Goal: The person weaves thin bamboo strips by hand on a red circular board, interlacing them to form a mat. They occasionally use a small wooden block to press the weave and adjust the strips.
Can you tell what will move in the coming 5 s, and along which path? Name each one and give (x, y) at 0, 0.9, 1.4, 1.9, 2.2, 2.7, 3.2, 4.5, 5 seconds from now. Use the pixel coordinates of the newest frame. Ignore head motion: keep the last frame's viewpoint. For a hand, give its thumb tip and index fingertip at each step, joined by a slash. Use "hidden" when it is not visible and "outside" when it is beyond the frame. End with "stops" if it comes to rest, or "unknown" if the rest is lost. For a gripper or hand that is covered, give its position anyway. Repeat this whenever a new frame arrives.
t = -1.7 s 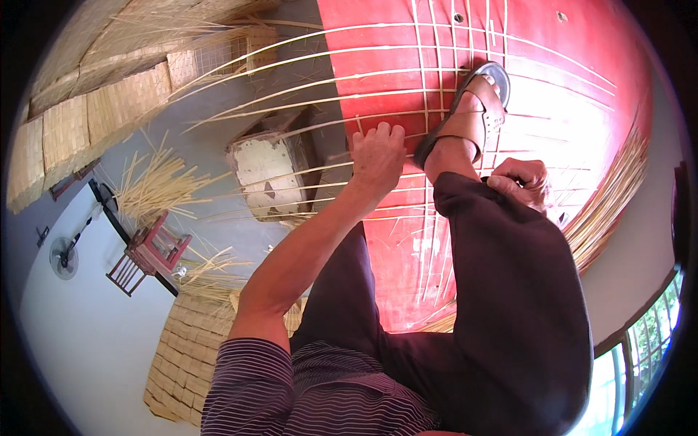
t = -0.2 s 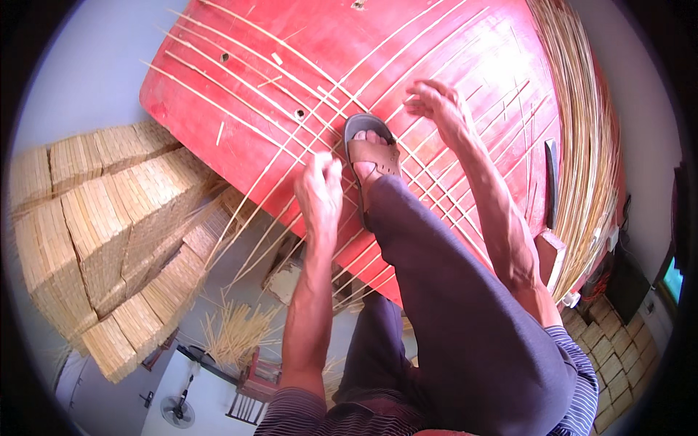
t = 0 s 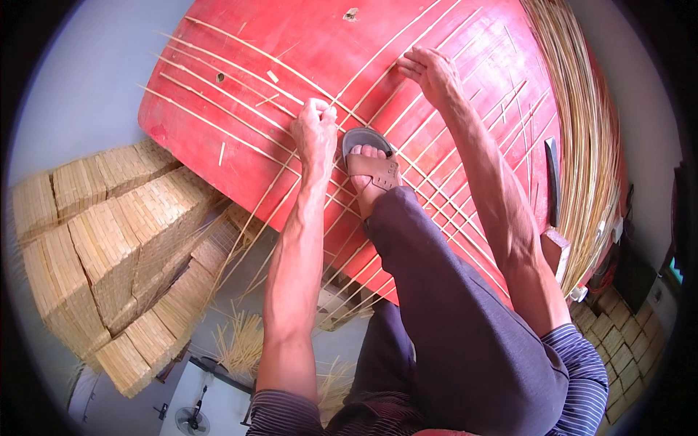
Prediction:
woven bamboo strip lattice: (360, 174) (356, 170) (353, 177) (353, 182) (355, 182) (355, 184) (335, 184) (374, 188) (371, 188)
left hand: (331, 110)/(327, 113) (334, 102)/(329, 107) (344, 110)/(336, 115) (350, 114)/(342, 120) (348, 113)/(341, 117) (351, 114)/(341, 119) (358, 103)/(352, 104) (358, 125)/(353, 129) (357, 123)/(352, 128)
right hand: (416, 47)/(409, 49) (354, 72)/(347, 81) (398, 62)/(395, 71) (394, 59)/(392, 67) (372, 81)/(368, 90) (404, 77)/(398, 85) (416, 303)/(424, 301) (435, 49)/(427, 58) (408, 56)/(397, 66)

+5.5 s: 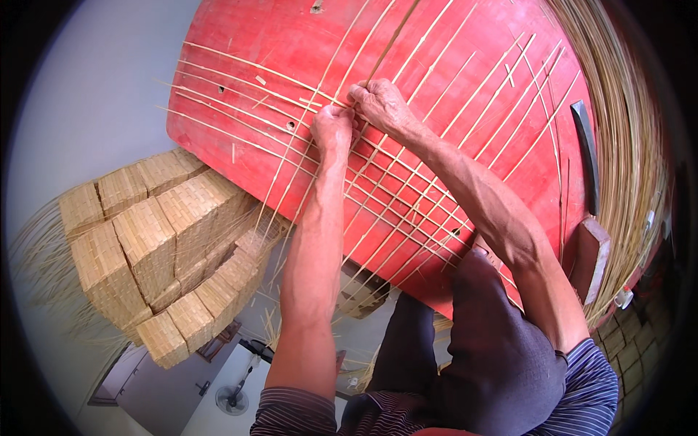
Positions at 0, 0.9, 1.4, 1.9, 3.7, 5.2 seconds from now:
left hand: (348, 108)/(348, 115) (366, 121)/(358, 121) (363, 121)/(356, 122) (362, 117)/(355, 120) (376, 132)/(373, 132) (403, 142)/(398, 144)
right hand: (352, 90)/(355, 106) (402, 46)/(403, 55) (381, 67)/(382, 75) (366, 103)/(370, 114) (401, 114)/(405, 122) (456, 73)/(451, 78)

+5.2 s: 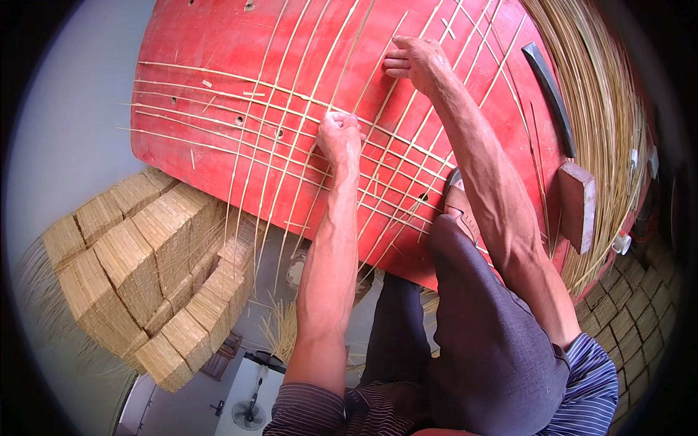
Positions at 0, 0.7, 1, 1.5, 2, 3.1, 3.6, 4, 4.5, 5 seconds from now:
left hand: (354, 115)/(350, 118) (350, 116)/(349, 118) (348, 114)/(348, 119) (371, 125)/(367, 129) (368, 125)/(365, 129) (392, 133)/(389, 139) (384, 133)/(383, 137) (392, 134)/(388, 139) (410, 144)/(408, 148) (402, 141)/(399, 145)
right hand: (394, 36)/(392, 44) (357, 75)/(357, 84) (352, 99)/(357, 108) (410, 50)/(409, 55) (379, 97)/(380, 110) (426, 61)/(423, 65) (400, 106)/(398, 118) (414, 104)/(409, 116) (443, 77)/(440, 82) (419, 120)/(417, 134)

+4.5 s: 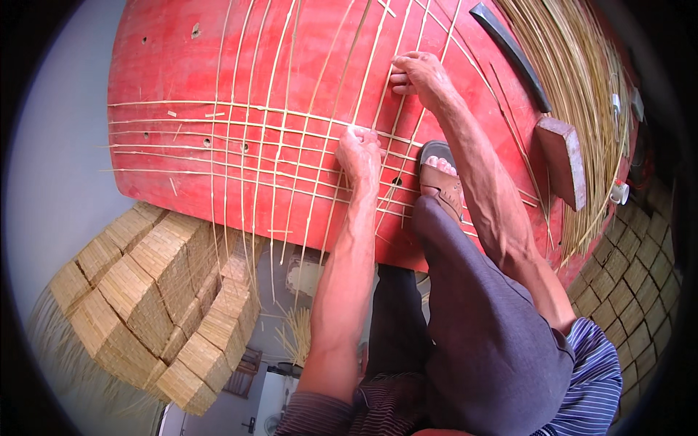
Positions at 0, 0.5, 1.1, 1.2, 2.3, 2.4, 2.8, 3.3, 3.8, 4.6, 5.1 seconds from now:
left hand: (373, 131)/(372, 135) (366, 130)/(364, 134) (385, 136)/(381, 143) (390, 137)/(387, 144) (383, 136)/(381, 140) (382, 137)/(381, 140) (383, 139)/(380, 139) (389, 136)/(381, 140) (399, 141)/(393, 147) (407, 144)/(404, 152) (410, 142)/(407, 150)
right hand: (392, 57)/(391, 63) (375, 106)/(378, 120) (413, 62)/(416, 68) (412, 57)/(412, 65) (400, 116)/(400, 129) (399, 120)/(401, 133) (462, 89)/(465, 88) (463, 145)/(463, 148) (452, 95)/(447, 93) (420, 100)/(417, 108) (426, 126)/(419, 133)

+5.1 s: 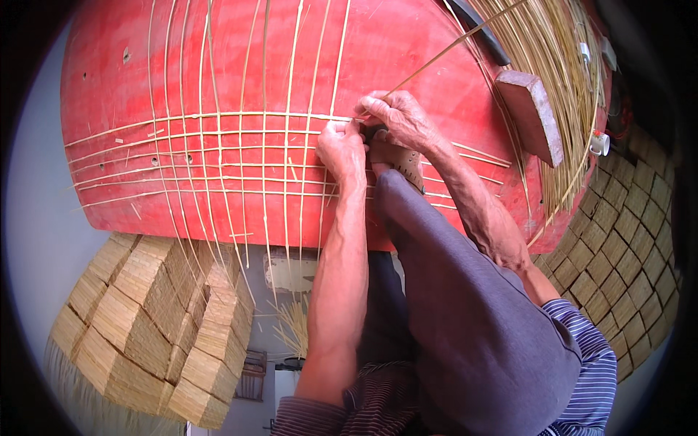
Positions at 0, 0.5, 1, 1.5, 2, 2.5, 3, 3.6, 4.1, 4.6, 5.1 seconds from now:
woven bamboo strip lattice: (241, 156) (251, 161) (264, 168) (263, 172) (264, 172) (260, 171) (262, 171) (260, 172) (259, 172) (255, 171) (251, 171)
left hand: (354, 120)/(353, 129) (341, 237)/(336, 235) (344, 249)/(328, 246) (350, 224)/(339, 221) (345, 212)/(344, 210) (344, 213)/(340, 209) (325, 243)/(313, 244) (338, 214)/(339, 219) (306, 241)/(294, 242) (310, 216)/(308, 216) (314, 210)/(313, 211)
right hand: (363, 100)/(359, 109) (361, 205)/(362, 197) (347, 200)/(355, 193) (349, 195)/(357, 189) (349, 190)/(357, 186) (346, 193)/(355, 185) (329, 191)/(331, 182) (332, 190)/(334, 181) (308, 191)/(311, 183) (308, 187)/(306, 179) (307, 188)/(306, 178)

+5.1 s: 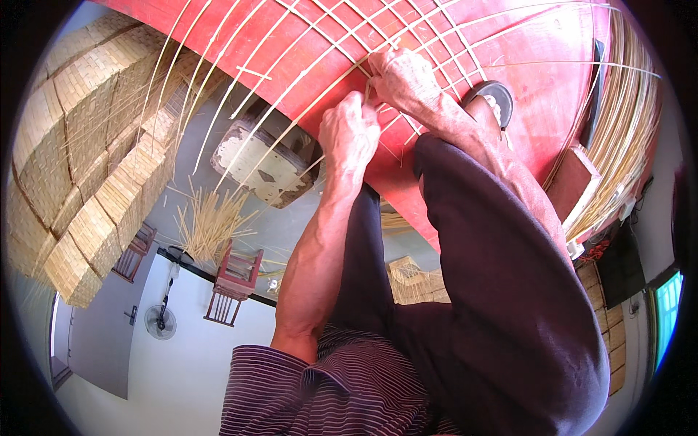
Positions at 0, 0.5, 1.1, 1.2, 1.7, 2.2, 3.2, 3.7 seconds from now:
left hand: (364, 106)/(358, 107) (307, 116)/(291, 111) (355, 81)/(348, 89) (347, 83)/(339, 88) (288, 107)/(267, 101) (323, 70)/(316, 77) (348, 70)/(343, 64) (346, 68)/(345, 62)
right hand: (372, 80)/(379, 71) (356, 62)/(366, 57) (358, 67)/(362, 55) (357, 67)/(361, 55) (336, 42)/(347, 36) (337, 44)/(342, 36) (435, 16)/(434, 28) (435, 16)/(433, 31)

